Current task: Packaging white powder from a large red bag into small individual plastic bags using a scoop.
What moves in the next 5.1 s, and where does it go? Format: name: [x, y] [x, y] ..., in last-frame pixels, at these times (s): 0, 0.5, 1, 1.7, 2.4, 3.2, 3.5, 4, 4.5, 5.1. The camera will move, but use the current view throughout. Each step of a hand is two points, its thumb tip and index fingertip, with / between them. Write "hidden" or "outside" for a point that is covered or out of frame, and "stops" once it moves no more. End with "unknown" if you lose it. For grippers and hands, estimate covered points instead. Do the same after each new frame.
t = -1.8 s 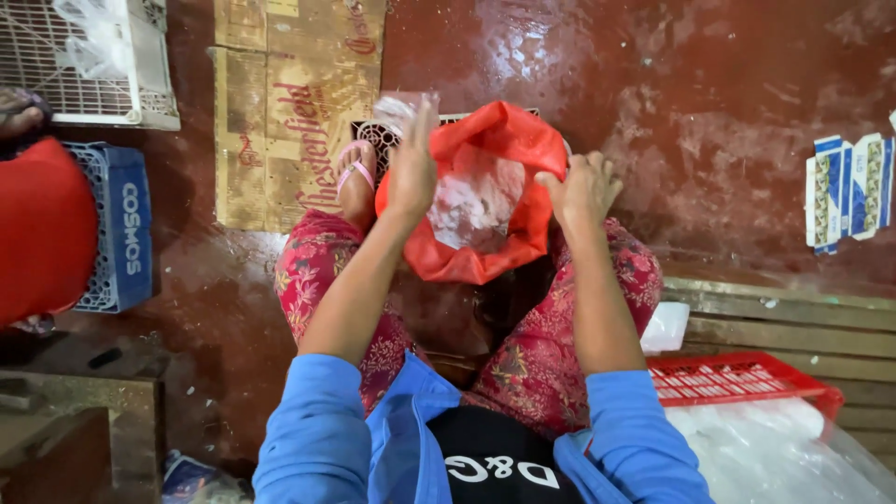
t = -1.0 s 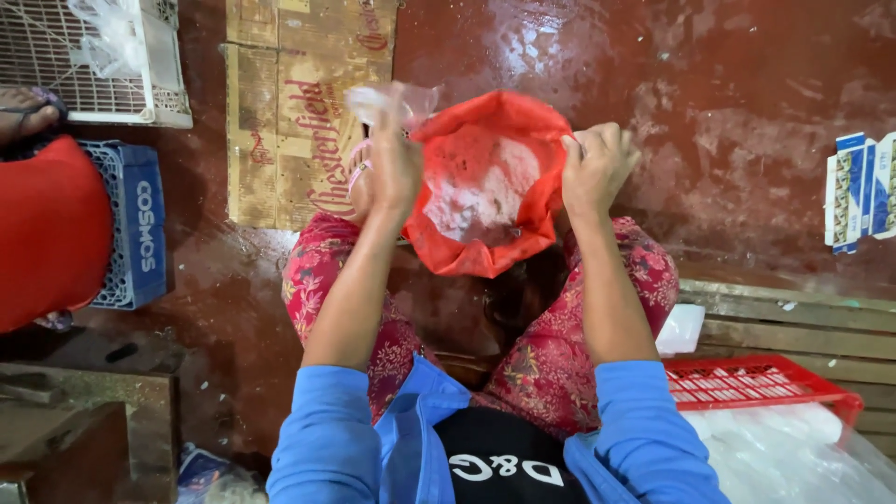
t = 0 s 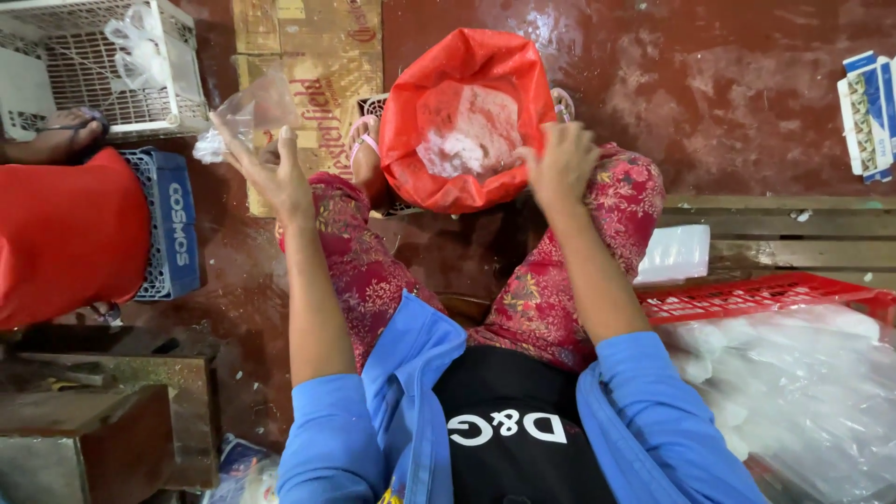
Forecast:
small clear plastic bag: [246, 119] [267, 115] [275, 112] [452, 134] [469, 122] [469, 125] [477, 121] [476, 120] [478, 122] [482, 126]
left hand: [288, 125]/[214, 113] [304, 129]/[235, 106] [304, 127]/[240, 100] [462, 195]/[458, 191] [485, 155]/[477, 140] [461, 141]/[473, 123] [470, 134]/[489, 122] [466, 116]/[457, 114] [456, 157]/[453, 156] [460, 159]/[451, 161]
right hand: [517, 155]/[543, 137] [472, 205]/[475, 205] [491, 165]/[515, 134] [523, 128]/[536, 133] [497, 127]/[507, 106] [485, 165]/[488, 149] [490, 136]/[487, 133] [493, 143]/[491, 142] [495, 139]/[495, 141] [500, 141]/[499, 142]

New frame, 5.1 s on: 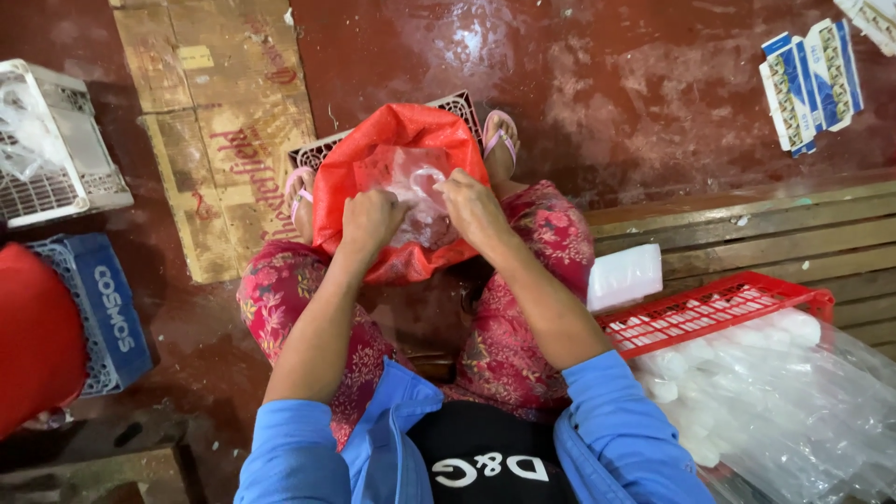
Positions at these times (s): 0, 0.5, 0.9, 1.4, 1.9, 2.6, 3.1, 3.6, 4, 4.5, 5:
small clear plastic bag: [419, 179] [410, 171] [410, 179] [397, 183] [390, 192] [385, 192] [385, 187] [389, 186] [390, 184] [396, 184] [400, 175]
left hand: [405, 208]/[397, 211] [403, 220]/[397, 210] [395, 210]/[390, 199] [378, 201]/[373, 170] [358, 209]/[355, 181] [355, 211]/[355, 185] [360, 208]/[361, 183] [362, 209]/[365, 183] [367, 208]/[369, 181] [366, 208]/[369, 180] [371, 195]/[373, 169]
right hand: [440, 192]/[440, 193] [426, 199]/[422, 194] [401, 192]/[398, 204] [392, 208]/[390, 208] [614, 217]/[605, 231] [628, 166]/[658, 138] [616, 136]/[640, 102] [602, 130]/[621, 93] [599, 125]/[608, 95] [640, 139]/[649, 135] [601, 169]/[597, 181]

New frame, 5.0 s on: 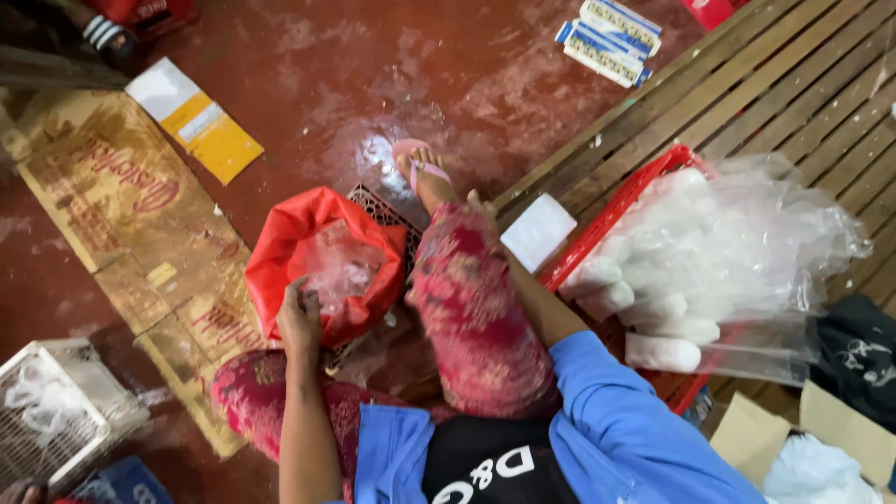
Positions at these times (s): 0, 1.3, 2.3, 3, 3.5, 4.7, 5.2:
small clear plastic bag: [329, 273] [323, 288] [321, 295] [318, 296] [324, 295] [342, 305] [332, 307]
left hand: [314, 299]/[306, 278] [314, 312]/[305, 291] [313, 319]/[301, 299] [314, 320]/[300, 298] [324, 319]/[318, 304] [361, 335]/[353, 320] [349, 335]/[350, 330]
right hand: [468, 190]/[485, 203] [524, 186]/[515, 186] [373, 328]/[365, 322] [398, 325]/[388, 320] [393, 322]/[386, 317] [369, 323]/[356, 294] [361, 315]/[348, 317]

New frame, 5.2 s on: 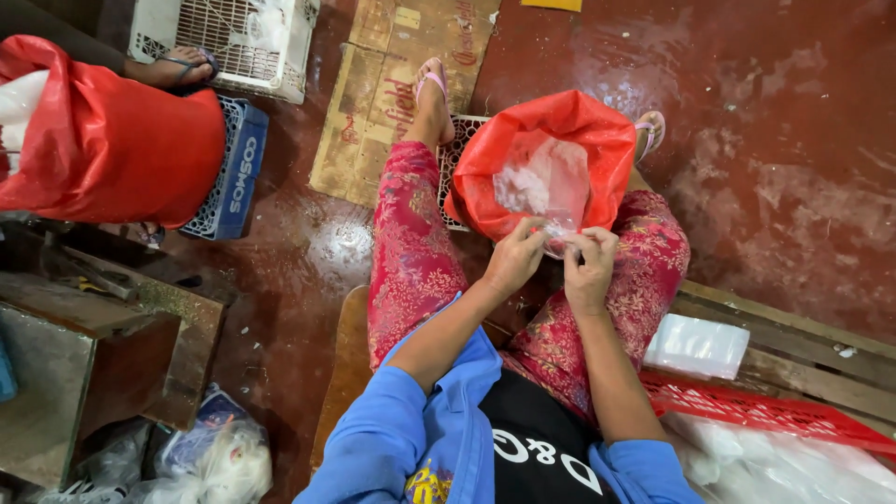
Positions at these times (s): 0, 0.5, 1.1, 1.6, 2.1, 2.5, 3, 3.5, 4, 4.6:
small clear plastic bag: [560, 210] [567, 193] [570, 185] [567, 191] [564, 189] [584, 181] [581, 186] [575, 191] stops
left hand: [542, 241]/[550, 240] [552, 230]/[562, 220] [569, 207]/[571, 188] [556, 209]/[559, 202] [553, 215]/[567, 195] [548, 187]/[554, 168] [563, 225]/[559, 230] [545, 181]/[543, 178] [539, 180]/[536, 178] [562, 194]/[554, 186]
right hand: [568, 241]/[565, 233] [577, 228]/[570, 218] [584, 210]/[580, 214] [581, 211]/[586, 213] [581, 212]/[576, 207] [608, 194]/[603, 183] [592, 201]/[594, 191] [583, 206]/[586, 195] [576, 210]/[579, 196] [573, 212]/[577, 199]

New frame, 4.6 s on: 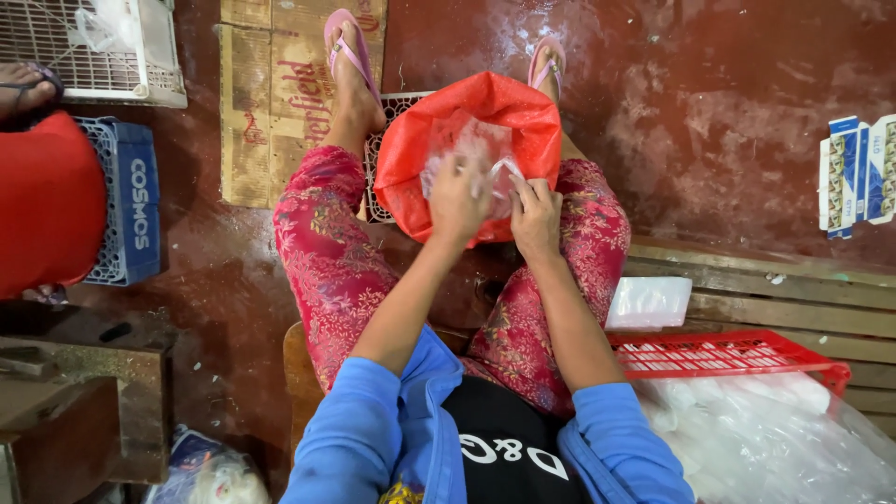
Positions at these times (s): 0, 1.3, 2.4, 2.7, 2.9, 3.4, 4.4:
metal spoon: hidden [451, 162] hidden hidden [454, 162] [453, 174] [493, 175]
left hand: [491, 172]/[480, 164] [459, 164]/[459, 159] [460, 161]/[464, 163] [451, 153]/[456, 157] [451, 145]/[455, 148] [415, 155]/[420, 149] [492, 187]/[498, 180]
right hand: [507, 189]/[508, 173] [515, 185]/[518, 184] [512, 186]/[521, 188] [512, 184]/[523, 189] [511, 182]/[521, 185] [504, 183]/[508, 180] [504, 186]/[508, 187]

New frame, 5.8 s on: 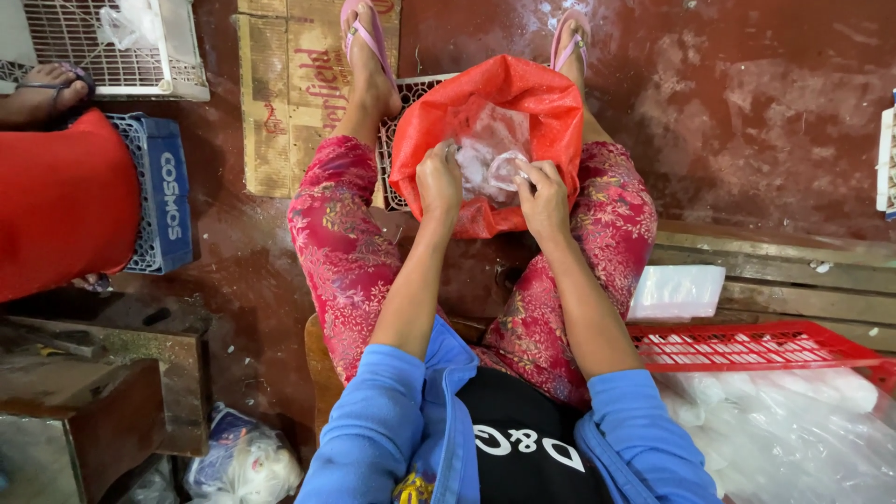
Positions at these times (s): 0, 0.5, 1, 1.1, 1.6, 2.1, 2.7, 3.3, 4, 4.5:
metal spoon: [455, 157] [452, 154] [453, 153] [454, 155] [455, 161] [463, 171] [475, 165] [456, 165] [470, 170] [499, 171]
left hand: [454, 150]/[455, 144] [446, 145]/[449, 141] [451, 150]/[455, 149] [449, 149]/[452, 147] [420, 154]/[423, 145] [450, 154]/[453, 153] [472, 157]/[475, 156] [418, 151]/[424, 144] [438, 160]/[441, 151] [495, 185]/[500, 175]
right hand: [515, 179]/[515, 160] [516, 179]/[518, 160] [518, 180]/[520, 160] [520, 180]/[522, 161] [526, 179]/[525, 161] [537, 173]/[538, 155] [536, 171]/[537, 153] [530, 174]/[529, 156] [507, 185]/[510, 155] [508, 187]/[516, 146]

